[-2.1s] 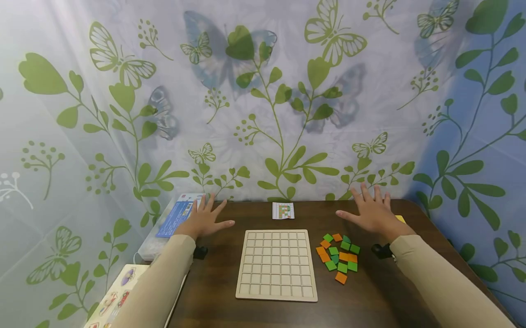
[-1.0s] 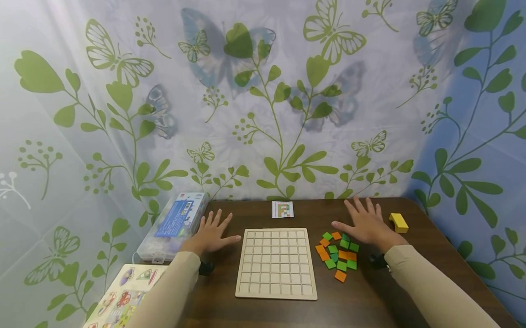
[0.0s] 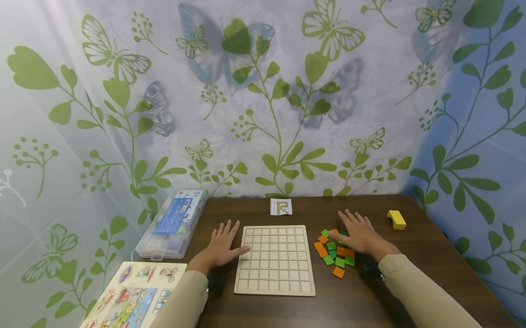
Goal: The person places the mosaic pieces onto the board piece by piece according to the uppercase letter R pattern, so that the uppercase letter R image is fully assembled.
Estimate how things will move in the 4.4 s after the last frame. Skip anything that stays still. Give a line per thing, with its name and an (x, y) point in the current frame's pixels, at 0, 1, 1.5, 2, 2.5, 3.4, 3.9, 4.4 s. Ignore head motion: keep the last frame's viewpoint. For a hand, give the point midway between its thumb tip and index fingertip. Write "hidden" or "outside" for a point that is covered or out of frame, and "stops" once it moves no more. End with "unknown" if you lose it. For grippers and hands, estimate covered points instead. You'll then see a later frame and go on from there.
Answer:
orange square tile: (335, 233) (335, 233) (335, 233) (334, 233) (335, 233) (333, 229) (320, 226) (305, 224)
left hand: (247, 235) (253, 262) (253, 271) (253, 271) unknown
right hand: (339, 223) (339, 231) (338, 236) (337, 237) (337, 238) (336, 235) (324, 233) (309, 230)

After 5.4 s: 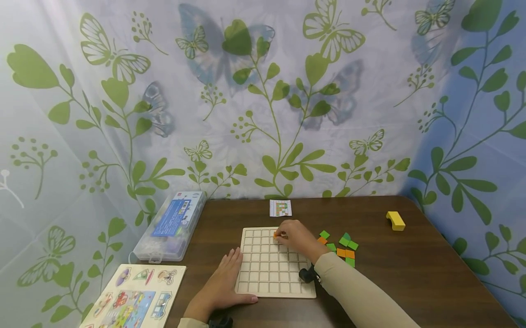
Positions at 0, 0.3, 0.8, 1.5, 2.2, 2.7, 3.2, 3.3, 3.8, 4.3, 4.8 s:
orange square tile: (276, 234) (267, 236) (265, 239) stops
right hand: (279, 240) (270, 241) (267, 244) (266, 244) (268, 242) (277, 238) (294, 233) (299, 232) (319, 229) (327, 226) (328, 227)

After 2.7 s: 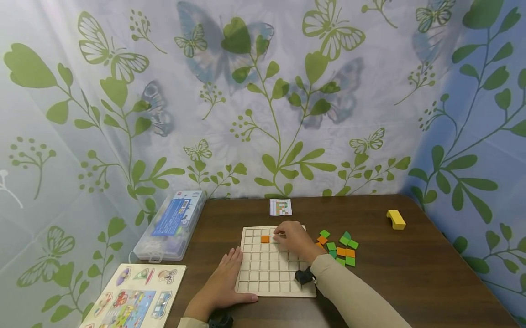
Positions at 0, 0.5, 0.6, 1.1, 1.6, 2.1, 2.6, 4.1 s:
right hand: (277, 238) (294, 233) (300, 232) (319, 228) (328, 225) (328, 227) (328, 227) (327, 234)

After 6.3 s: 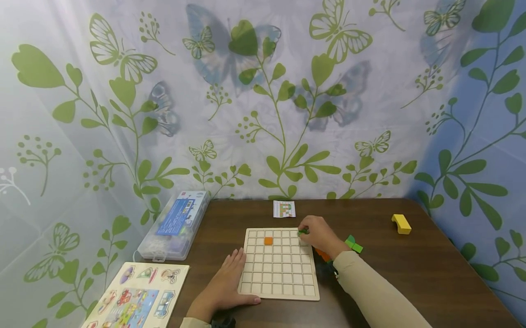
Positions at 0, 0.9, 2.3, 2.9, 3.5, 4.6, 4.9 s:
green square tile: (302, 231) (280, 240) stops
right hand: (304, 235) (282, 243) (281, 243) (299, 238) (320, 235) (331, 238) (330, 239)

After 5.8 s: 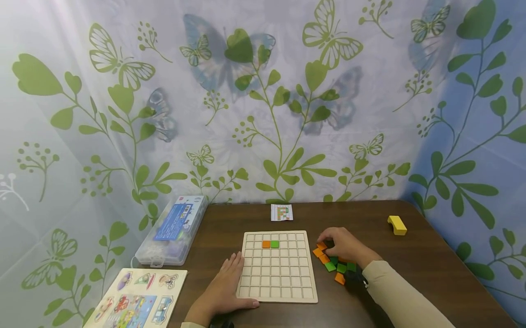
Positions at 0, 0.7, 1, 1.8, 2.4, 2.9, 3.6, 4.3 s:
orange square tile: (321, 246) (321, 246) (320, 245) (317, 243) (312, 240) (301, 238) (284, 243) (283, 243)
right hand: (325, 249) (324, 250) (324, 249) (319, 246) (313, 243) (303, 243) (284, 247) (285, 246)

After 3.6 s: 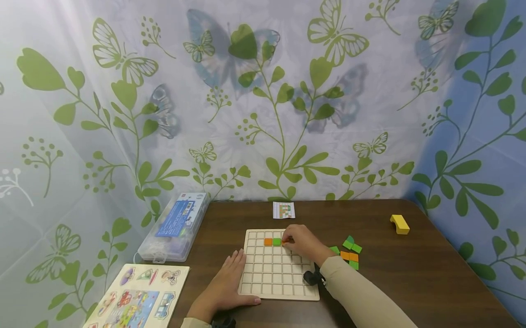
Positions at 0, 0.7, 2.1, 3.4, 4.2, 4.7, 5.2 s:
right hand: (286, 245) (287, 244) (297, 238) (346, 232) (352, 237) stops

